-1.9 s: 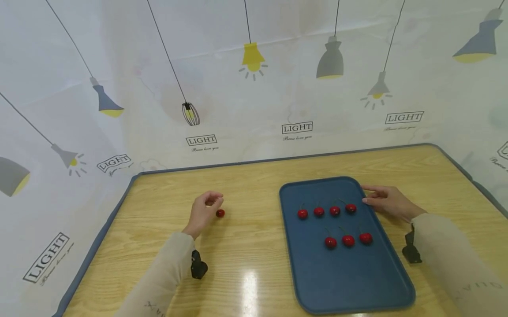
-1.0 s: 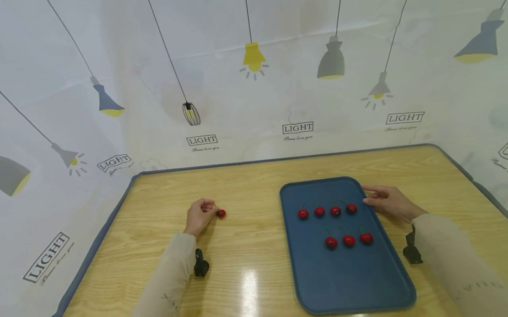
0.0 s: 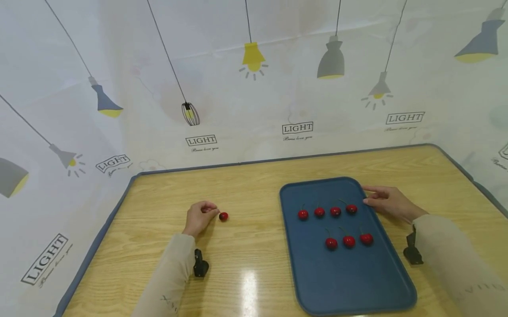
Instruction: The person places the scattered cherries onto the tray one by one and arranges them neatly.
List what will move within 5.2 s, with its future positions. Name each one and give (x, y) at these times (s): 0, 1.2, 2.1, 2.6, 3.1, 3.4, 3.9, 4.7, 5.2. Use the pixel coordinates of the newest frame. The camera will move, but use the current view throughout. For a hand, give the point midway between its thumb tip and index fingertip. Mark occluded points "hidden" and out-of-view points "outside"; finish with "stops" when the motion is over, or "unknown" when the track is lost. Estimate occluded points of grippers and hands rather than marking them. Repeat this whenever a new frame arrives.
red cherry: (224, 216) (230, 208) (245, 218) (279, 230) (301, 242) (307, 245) (309, 247) (313, 245) (314, 244)
left hand: (220, 207) (219, 207) (240, 202) (270, 215) (294, 223) (301, 223) (307, 224) stops

